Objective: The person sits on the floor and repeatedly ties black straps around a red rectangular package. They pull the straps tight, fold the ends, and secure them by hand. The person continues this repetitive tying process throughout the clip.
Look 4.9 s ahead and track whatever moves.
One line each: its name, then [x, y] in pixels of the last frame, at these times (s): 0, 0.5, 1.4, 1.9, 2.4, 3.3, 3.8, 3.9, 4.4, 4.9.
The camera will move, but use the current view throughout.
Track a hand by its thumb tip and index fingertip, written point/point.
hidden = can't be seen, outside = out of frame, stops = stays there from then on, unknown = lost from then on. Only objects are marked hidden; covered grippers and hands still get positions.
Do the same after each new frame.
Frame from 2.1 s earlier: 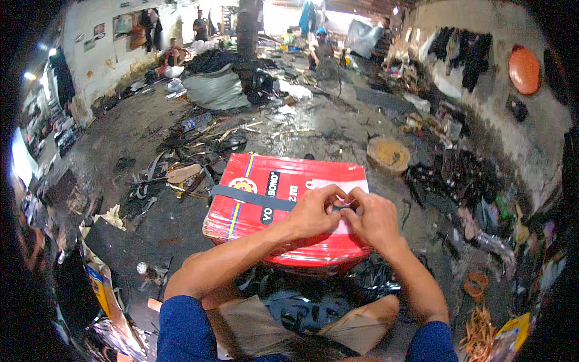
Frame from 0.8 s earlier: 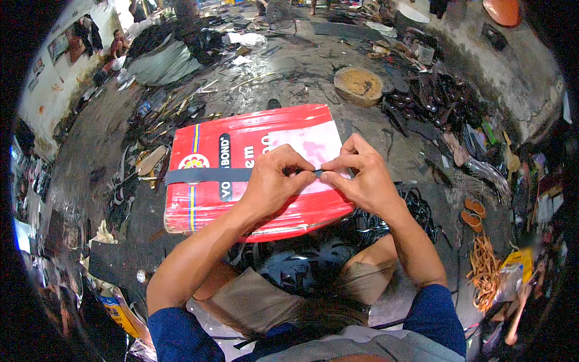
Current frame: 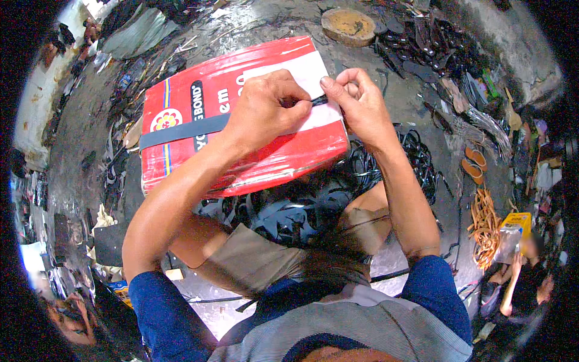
black strap: [215, 124] [227, 121] [321, 139] [317, 137] [338, 135] [363, 197] [366, 189] [371, 188] [369, 207] [326, 97]
left hand: [305, 103]/[302, 104] [322, 95]/[322, 95] [320, 97]/[317, 98] [316, 99]/[319, 96] [319, 104]/[316, 102] [369, 137]/[361, 114] [362, 141]/[362, 121] [364, 147]/[366, 127] [352, 151]/[350, 146] [307, 105]/[296, 99]
right hand: [318, 87]/[334, 84] [351, 76]/[340, 97] [325, 151]/[328, 155] [330, 161]/[332, 165] [336, 107]/[330, 114] [378, 141]/[362, 145] [379, 148]/[382, 140] [380, 153]/[382, 147] [357, 138]/[346, 148] [326, 88]/[333, 102]

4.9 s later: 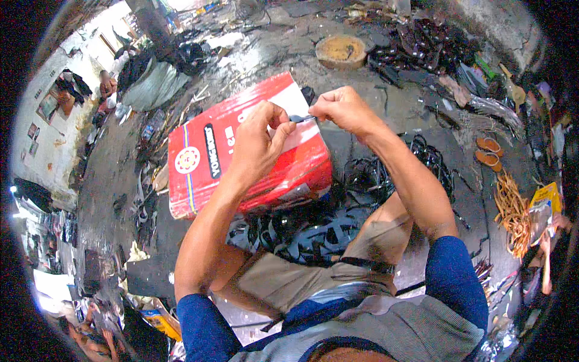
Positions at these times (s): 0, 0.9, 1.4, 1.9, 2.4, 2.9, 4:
black strap: [308, 119] [347, 146] [344, 181] hidden hidden hidden hidden
black strap: hidden hidden hidden [314, 241] [314, 240] [226, 199] [226, 157]
left hand: [292, 128]/[282, 125] [298, 146]/[302, 122] [311, 157]/[304, 116] [307, 254]/[303, 241] [301, 243]/[295, 227] [151, 208]/[150, 211] [288, 127]/[287, 123]
right hand: [307, 111]/[317, 122] [319, 116]/[325, 127] [334, 211]/[338, 201] [330, 243]/[328, 230] [315, 257]/[300, 214] [320, 188]/[320, 180] [301, 127]/[300, 116]

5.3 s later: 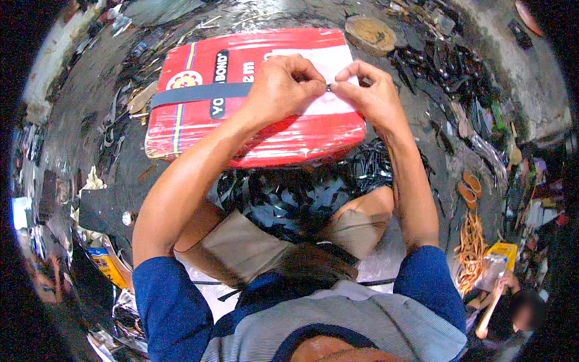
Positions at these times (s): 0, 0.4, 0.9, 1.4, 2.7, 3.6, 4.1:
black strap: [235, 90] [232, 87] [246, 92] [241, 93] [329, 130] [358, 161] hidden
left hand: [322, 85]/[317, 86] [324, 79]/[321, 79] [346, 78]/[342, 78] [342, 79]/[341, 76] [329, 89]/[342, 81] [351, 103]/[363, 82] [307, 220]/[306, 209]
right hand: [336, 86]/[339, 83] [349, 66]/[352, 78] [361, 73]/[361, 86] [348, 55]/[346, 64] [337, 154]/[341, 152] [363, 159]/[368, 155] [309, 237]/[305, 226]

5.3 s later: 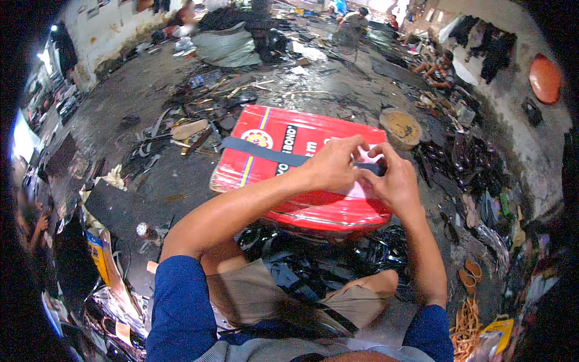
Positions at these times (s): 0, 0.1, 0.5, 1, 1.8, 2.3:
black strap: [289, 158] [300, 161] [299, 165] [298, 162] [303, 161] [303, 163]
left hand: [359, 167]/[361, 149] [366, 175]/[367, 161] [364, 184]/[364, 177] [364, 182]/[364, 177] [373, 178]/[371, 176] [377, 176]/[376, 174]
right hand: [363, 174]/[373, 157] [374, 177]/[382, 164] [378, 185]/[381, 177] [378, 184]/[380, 175] [382, 169]/[378, 180] [386, 149]/[387, 158]

